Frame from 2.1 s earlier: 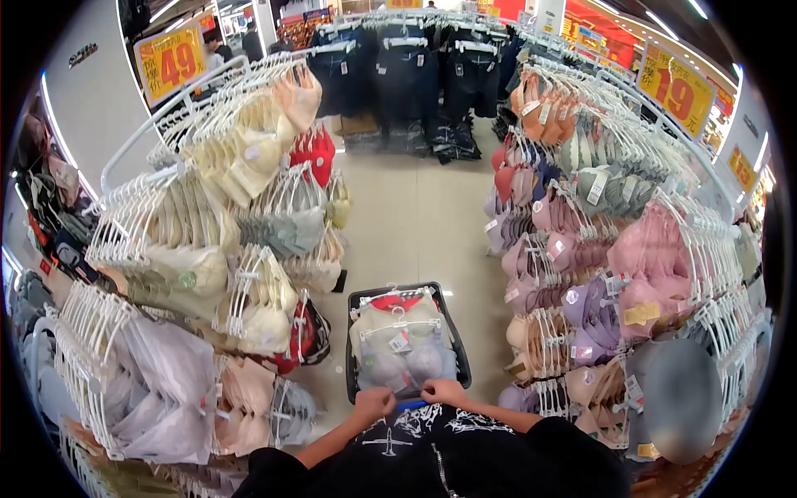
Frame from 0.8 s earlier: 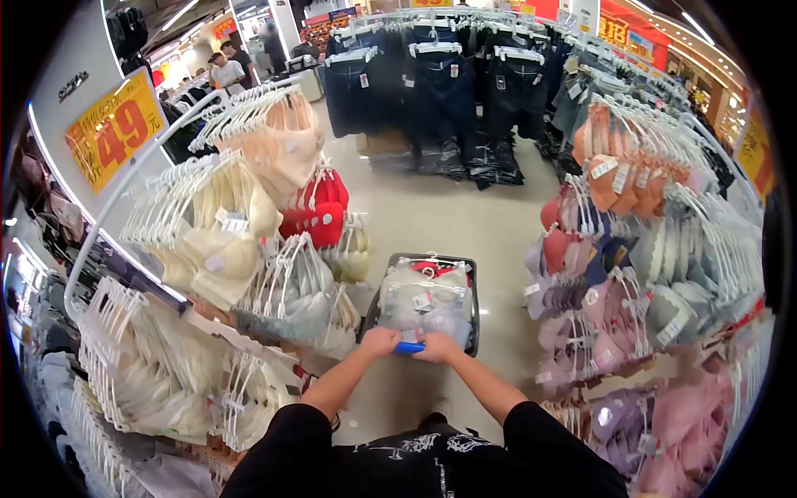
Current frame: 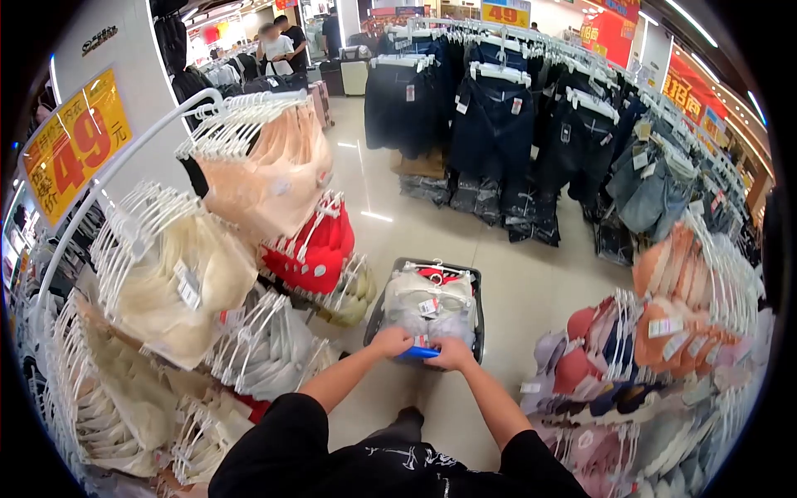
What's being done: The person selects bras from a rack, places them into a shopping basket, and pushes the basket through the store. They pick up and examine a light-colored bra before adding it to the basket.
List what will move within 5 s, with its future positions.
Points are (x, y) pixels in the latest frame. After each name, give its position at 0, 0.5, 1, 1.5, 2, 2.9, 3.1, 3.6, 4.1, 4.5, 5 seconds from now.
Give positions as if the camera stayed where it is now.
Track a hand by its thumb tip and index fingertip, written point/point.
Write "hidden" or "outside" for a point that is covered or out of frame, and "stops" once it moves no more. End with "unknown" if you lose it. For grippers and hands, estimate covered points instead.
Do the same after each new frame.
black shopping basket with blue handle: (427, 311) (431, 241) (429, 197) (401, 173) (361, 166) (316, 149) (306, 150) (268, 164) (236, 180) (213, 192) (186, 213)
left hand: (411, 341)/(406, 348) (433, 268)/(427, 278) (435, 219)/(435, 229) (413, 184)/(415, 194) (383, 168)/(385, 174) (329, 153)/(332, 158) (320, 153)/(322, 159) (284, 157)/(285, 162) (249, 171)/(252, 175) (227, 186)/(231, 190) (198, 207)/(200, 209)
right hand: (427, 362)/(434, 349) (448, 284)/(451, 276) (454, 226)/(454, 221) (430, 189)/(427, 185) (398, 167)/(395, 165) (340, 146)/(336, 148) (330, 145)/(325, 146) (292, 155)/(288, 156) (257, 167)/(253, 170) (233, 180)/(229, 184) (202, 199)/(198, 204)

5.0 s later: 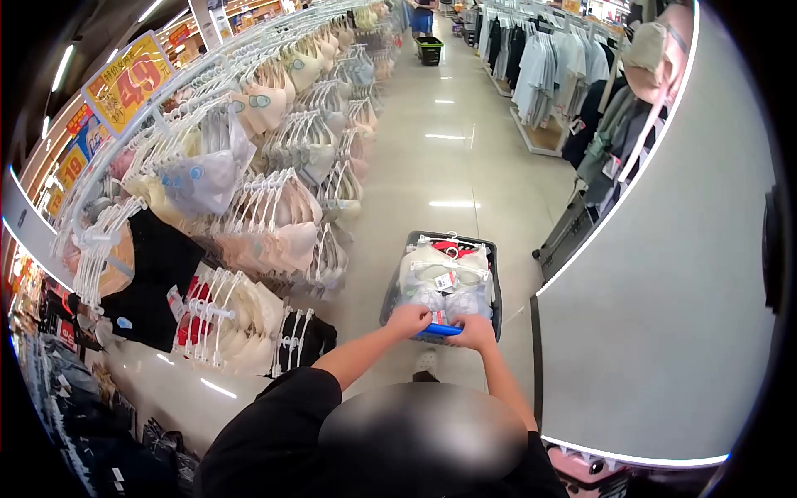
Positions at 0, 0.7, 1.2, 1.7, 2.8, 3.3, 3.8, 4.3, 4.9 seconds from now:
black shopping basket with blue handle: (445, 285) (416, 116) (424, 75) (412, 56) (379, 54) (383, 43) (385, 52) (379, 45) (379, 45)
light beige bra on a white hanger: hidden (330, 124) (330, 124) (330, 124) (330, 124) (330, 124) (330, 124) (338, 117) (361, 98)
left hand: (428, 316)/(424, 319) (441, 199)/(437, 203) (431, 151)/(429, 155) (420, 123)/(418, 128) (406, 93)/(406, 95) (398, 90)/(398, 91) (324, 102)/(324, 105) (328, 95)/(329, 97) (357, 74)/(357, 74)
right hand: (447, 341)/(455, 328) (460, 217)/(463, 210) (450, 166)/(451, 163) (436, 132)/(437, 131) (419, 101)/(422, 104) (419, 99)/(421, 100) (417, 93)/(417, 101) (397, 94)/(396, 97) (377, 95)/(375, 98)

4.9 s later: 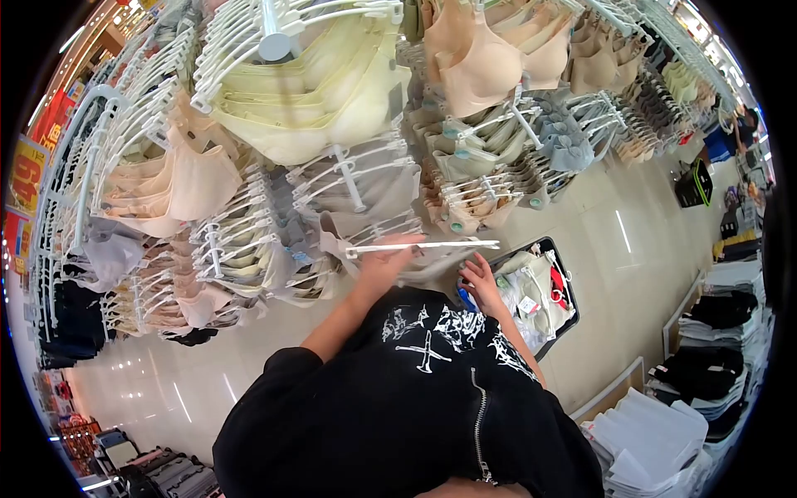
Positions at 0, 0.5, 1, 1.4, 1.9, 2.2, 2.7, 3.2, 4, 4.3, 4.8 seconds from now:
light beige bra on a white hanger: (408, 259) (434, 216) (439, 217) (460, 232) (464, 230) (469, 231) (456, 227) (450, 239) (470, 239) (514, 250) (580, 259)
left hand: (411, 249)/(420, 240) (358, 186)/(371, 161) (345, 183)/(355, 157) (422, 206)/(399, 162) (444, 231)/(420, 168) (444, 229)/(439, 185) (398, 195)/(402, 173) (398, 202)/(415, 208) (438, 235)/(434, 226) (427, 235)/(428, 220) (425, 248)/(429, 240)
right hand: (466, 270)/(474, 255) (476, 257)/(466, 244) (479, 255)/(469, 237) (487, 263)/(499, 228) (478, 251)/(502, 222) (479, 250)/(501, 229) (510, 250)/(519, 228) (522, 245)/(505, 228) (532, 249)/(517, 232) (550, 262)/(534, 243) (609, 272)/(601, 255)

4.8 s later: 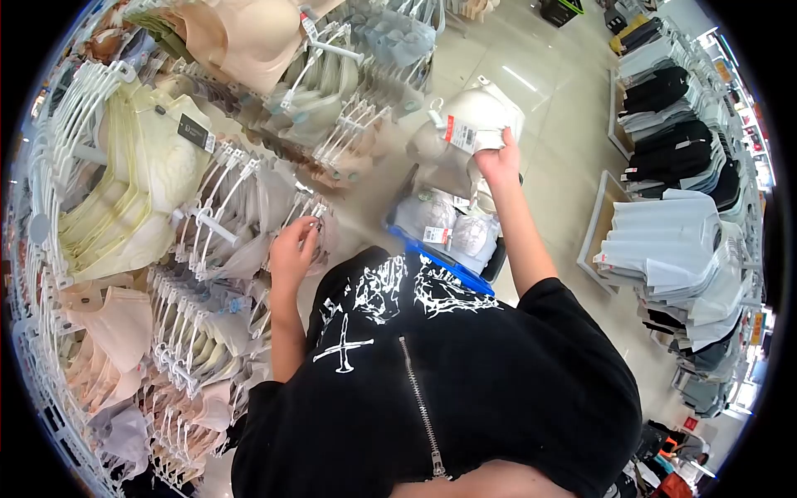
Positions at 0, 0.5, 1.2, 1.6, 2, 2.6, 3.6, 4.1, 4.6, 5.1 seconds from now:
black shopping basket with blue handle: (457, 227) (457, 227) (453, 203) (442, 221) (453, 218) (479, 184) (562, 137) (572, 101) (553, 41) (526, 8)
light beige bra on a white hanger: (463, 134) (477, 157) (476, 187) stops
left hand: (313, 231)/(312, 221) (325, 238)/(324, 229) (377, 246)/(378, 240) (401, 248)/(409, 245) (442, 237)/(453, 238) (446, 207)/(456, 204) (482, 193)/(478, 190) (504, 155)/(503, 151) (530, 116)/(525, 111) (536, 79)/(533, 78)
right hand: (509, 124)/(490, 113) (526, 189)/(514, 175) (459, 269)/(459, 264) (435, 225)/(438, 213) (439, 211)/(440, 192) (476, 218)/(481, 211) (517, 177)/(517, 183) (536, 144)/(536, 150) (548, 105)/(548, 110) (547, 77)/(548, 82)

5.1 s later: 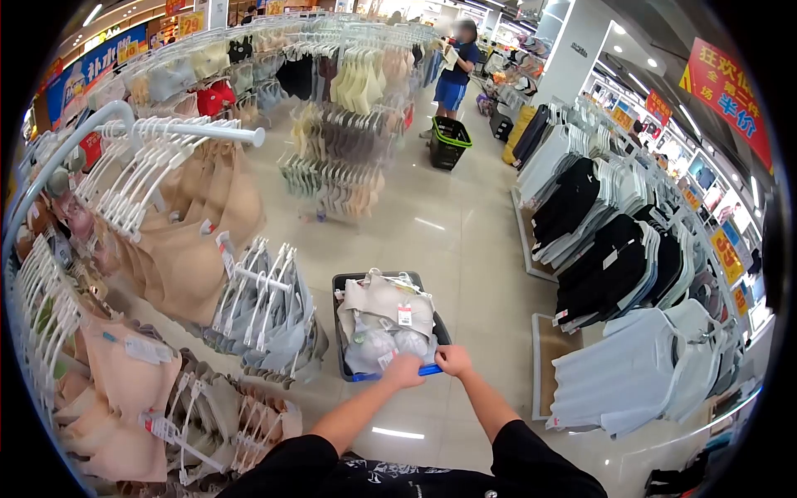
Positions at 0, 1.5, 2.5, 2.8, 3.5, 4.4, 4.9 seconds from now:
black shopping basket with blue handle: (389, 326) (351, 198) (292, 177) (290, 165) (281, 152) (226, 165) (200, 176)
left hand: (421, 379)/(419, 372) (374, 222)/(369, 227) (332, 178)/(327, 182) (326, 168)/(322, 173) (309, 159)/(302, 163) (256, 152)/(252, 158) (230, 154)/(227, 160)
right hand: (437, 355)/(440, 357) (372, 201)/(373, 203) (327, 166)/(327, 168) (317, 159)/(318, 161) (296, 148)/(297, 151) (243, 148)/(243, 151) (217, 158)/(216, 162)

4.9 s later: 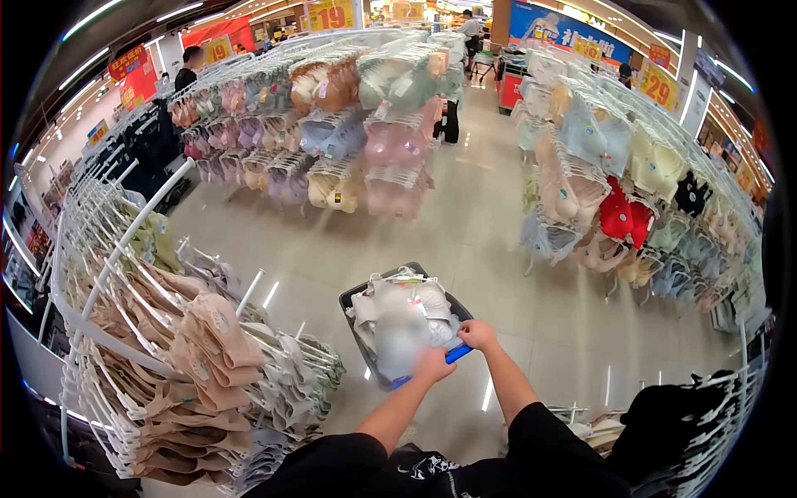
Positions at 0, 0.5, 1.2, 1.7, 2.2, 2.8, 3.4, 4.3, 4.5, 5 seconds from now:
black shopping basket with blue handle: (406, 326) (391, 299) (382, 252) (371, 226) (348, 212) (310, 194) (287, 187) (263, 168) stops
left hand: (453, 364)/(446, 362) (438, 330)/(429, 328) (411, 285)/(402, 282) (386, 260)/(376, 261) (367, 238)/(357, 240) (334, 207)/(326, 210) (312, 194)/(306, 198) (278, 180)/(271, 185) stops
right hand: (460, 334)/(461, 331) (443, 301)/(443, 300) (407, 262)/(409, 263) (390, 249)/(396, 244) (369, 228)/(375, 224) (334, 204)/(340, 200) (312, 191)/(319, 187) (276, 175)/(282, 173) (271, 173)/(277, 172) (270, 173)/(276, 171)

